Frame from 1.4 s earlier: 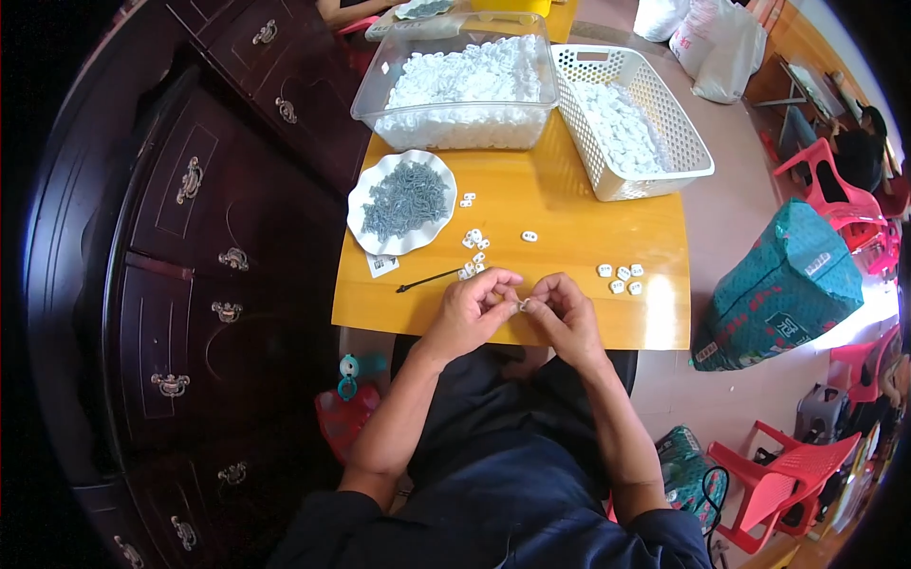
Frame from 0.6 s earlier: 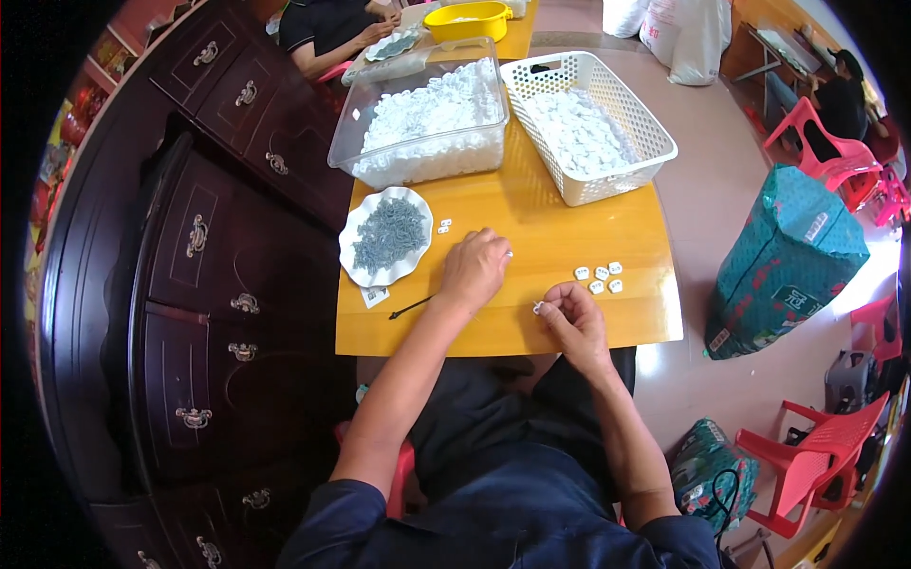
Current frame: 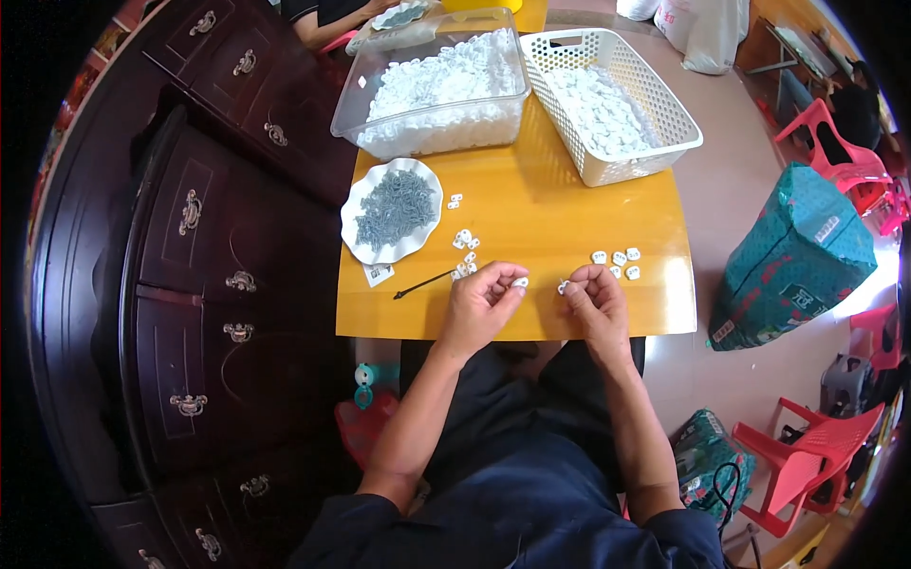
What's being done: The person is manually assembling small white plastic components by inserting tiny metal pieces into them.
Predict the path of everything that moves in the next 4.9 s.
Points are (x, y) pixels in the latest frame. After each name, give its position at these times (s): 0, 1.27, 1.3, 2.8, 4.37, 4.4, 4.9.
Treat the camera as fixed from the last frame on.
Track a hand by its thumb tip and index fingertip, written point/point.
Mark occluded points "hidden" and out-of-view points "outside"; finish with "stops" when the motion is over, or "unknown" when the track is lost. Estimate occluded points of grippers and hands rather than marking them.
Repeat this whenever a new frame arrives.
small white plastic piece: (564, 287) (559, 292) (560, 292) (537, 314) (533, 303) (533, 303) (532, 312)
small white plastic piece: (520, 283) (513, 289) (512, 288) (526, 307) stops
left hand: (520, 288)/(523, 275) (516, 294)/(524, 279) (515, 294)/(522, 277) (526, 316)/(536, 295) (535, 318)/(534, 287) (534, 317)/(533, 288) (536, 322)/(536, 297)
right hand: (568, 286)/(573, 280) (567, 288)/(570, 282) (567, 288)/(570, 283) (543, 312)/(548, 305) (539, 302)/(532, 306) (540, 302)/(532, 306) (544, 301)/(534, 314)

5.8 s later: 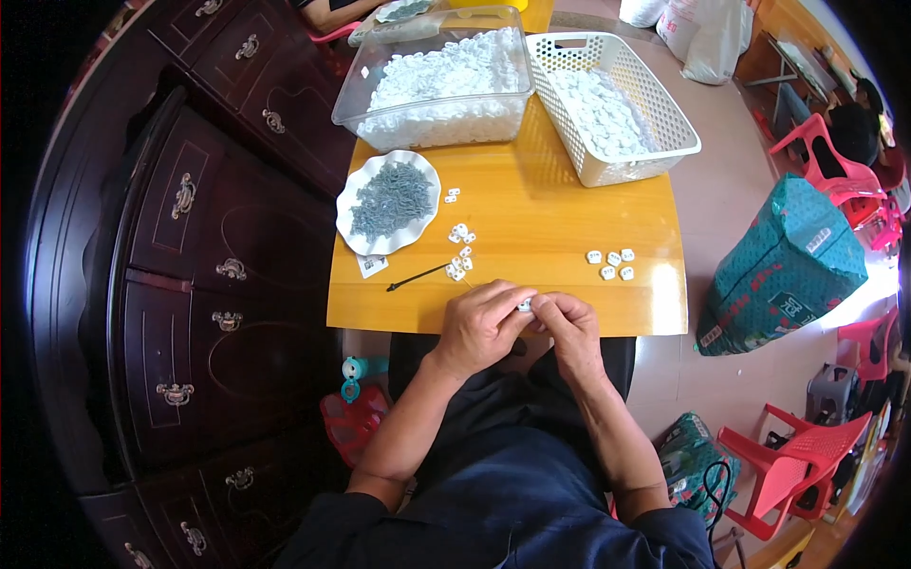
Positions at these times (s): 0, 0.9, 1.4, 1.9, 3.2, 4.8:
small white plastic piece: (525, 304) (586, 283) (594, 274) stops
small white plastic piece: (522, 306) (586, 283) (594, 274) stops
small white plastic piece: (470, 238) (470, 238) (470, 238) (470, 238) hidden (491, 283)
left hand: (531, 308)/(532, 293) (475, 266)/(473, 264) (475, 255)/(472, 256) (461, 279)/(456, 277) (454, 281)/(451, 273) (480, 287)/(477, 272)
right hand: (539, 299)/(527, 312) (595, 278)/(599, 283) (596, 257)/(605, 262) (489, 236)/(494, 236) (496, 254)/(502, 246) (494, 284)/(489, 280)

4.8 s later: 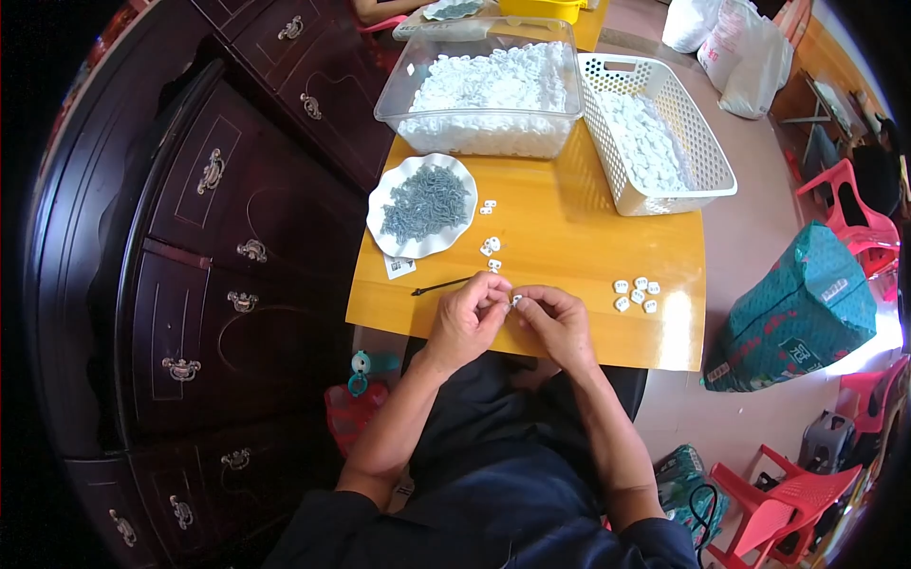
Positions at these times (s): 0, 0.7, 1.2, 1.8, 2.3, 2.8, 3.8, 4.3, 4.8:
small white plastic piece: (517, 300) (514, 300) (512, 302) (518, 298) (520, 299) (519, 299) (540, 299) (560, 310) (551, 314)
small white plastic piece: hidden hidden hidden (487, 249) hidden hidden (503, 285) (523, 304) (519, 310)
left hand: (505, 303)/(505, 287) (503, 301)/(502, 288) (504, 302)/(503, 289) (498, 301)/(501, 277) (489, 247)/(497, 239) (485, 252)/(486, 242) (506, 291)/(510, 274) (523, 307)/(527, 302) (523, 320)/(523, 302)
right hand: (519, 302)/(514, 296) (517, 301)/(512, 296) (516, 304)/(511, 297) (519, 301)/(514, 295) (523, 300)/(517, 293) (520, 300)/(515, 295) (543, 300)/(539, 292) (564, 311)/(560, 304) (557, 317)/(553, 309)

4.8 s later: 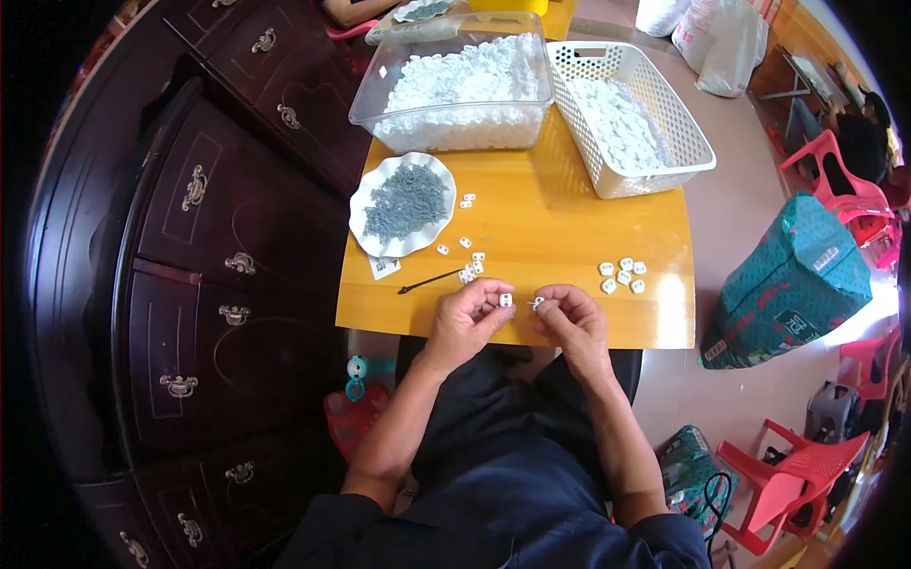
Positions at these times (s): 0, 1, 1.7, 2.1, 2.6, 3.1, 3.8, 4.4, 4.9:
small white plastic piece: (538, 302) hidden (531, 309) (528, 311) (523, 318) (529, 306) stops
small white plastic piece: (505, 300) (513, 308) (514, 310) (514, 311) (519, 318) (526, 307) stops
left hand: (511, 309)/(509, 292) (514, 321)/(517, 299) (516, 321)/(518, 301) (516, 322)/(519, 302) (522, 326)/(529, 309) (531, 314)/(533, 288) stops

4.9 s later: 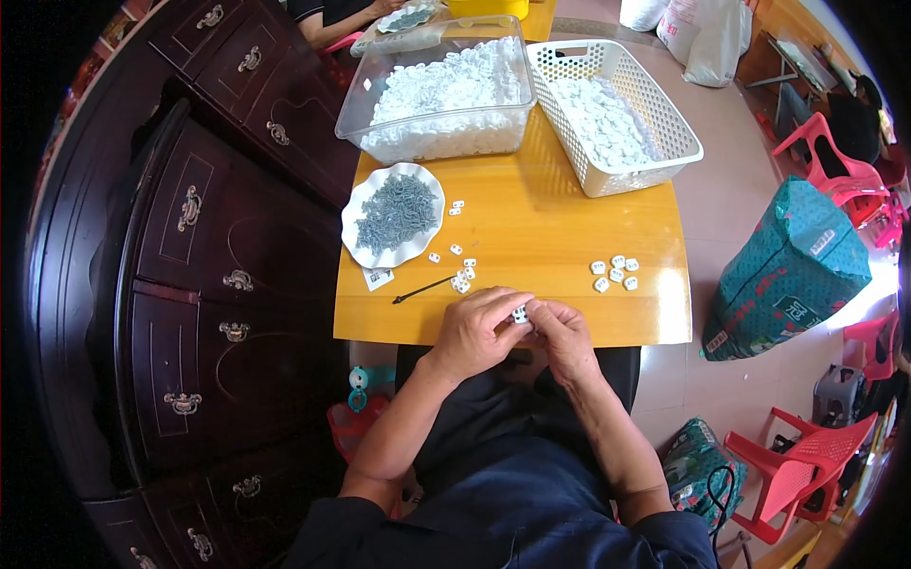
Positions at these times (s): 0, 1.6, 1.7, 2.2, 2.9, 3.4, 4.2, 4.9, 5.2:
small white plastic piece: (521, 314) (554, 311) (552, 309) (553, 309) (581, 317) hidden hidden hidden hidden
small white plastic piece: (518, 314) (551, 312) (549, 310) (551, 308) (579, 318) hidden hidden hidden hidden
bunch of assembled white plastic pieces: (618, 272) (618, 272) (618, 272) (618, 272) (618, 272) (632, 285) hidden hidden hidden
left hand: (523, 321)/(527, 296) (556, 315)/(563, 295) (555, 314)/(562, 294) (557, 311)/(564, 294) (587, 328)/(592, 295) (636, 300)/(638, 252) (696, 315)/(685, 314) (707, 338)/(692, 328) (716, 346)/(711, 339)
right hand: (535, 303)/(520, 315) (568, 304)/(550, 310) (566, 303)/(549, 309) (566, 303)/(550, 309) (598, 308)/(586, 311) (722, 278)/(711, 272) (686, 291)/(674, 282) (695, 312)/(682, 298) (715, 318)/(712, 303)

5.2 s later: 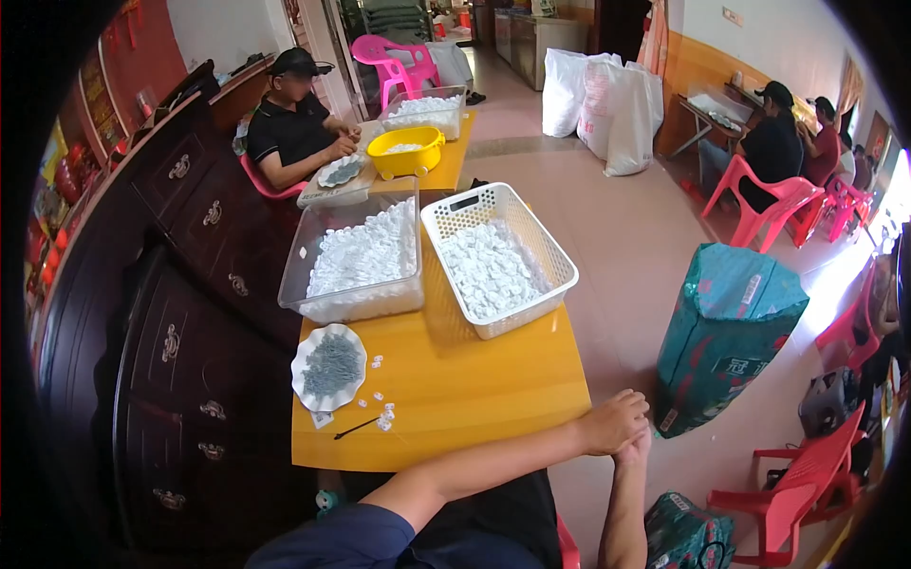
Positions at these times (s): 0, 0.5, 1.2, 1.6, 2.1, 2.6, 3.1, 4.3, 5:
handful of white plastic pieces: hidden hidden hidden hidden hidden hidden (413, 222) (409, 245) (394, 265)
left hand: (637, 436)/(632, 430) (528, 458)/(528, 455) (512, 486)/(514, 479) (452, 455)/(455, 443) (348, 286)/(350, 267) (404, 216)/(403, 205) (417, 227)/(415, 215) (413, 248)/(408, 239) (406, 254)/(411, 264)
right hand: (643, 407)/(637, 396) (608, 250)/(585, 243) (570, 380)/(580, 366) (568, 377)/(579, 362) (565, 382)/(575, 367) (565, 394)/(576, 375) (564, 396)/(574, 377) (564, 394)/(573, 376) (567, 389)/(577, 370)

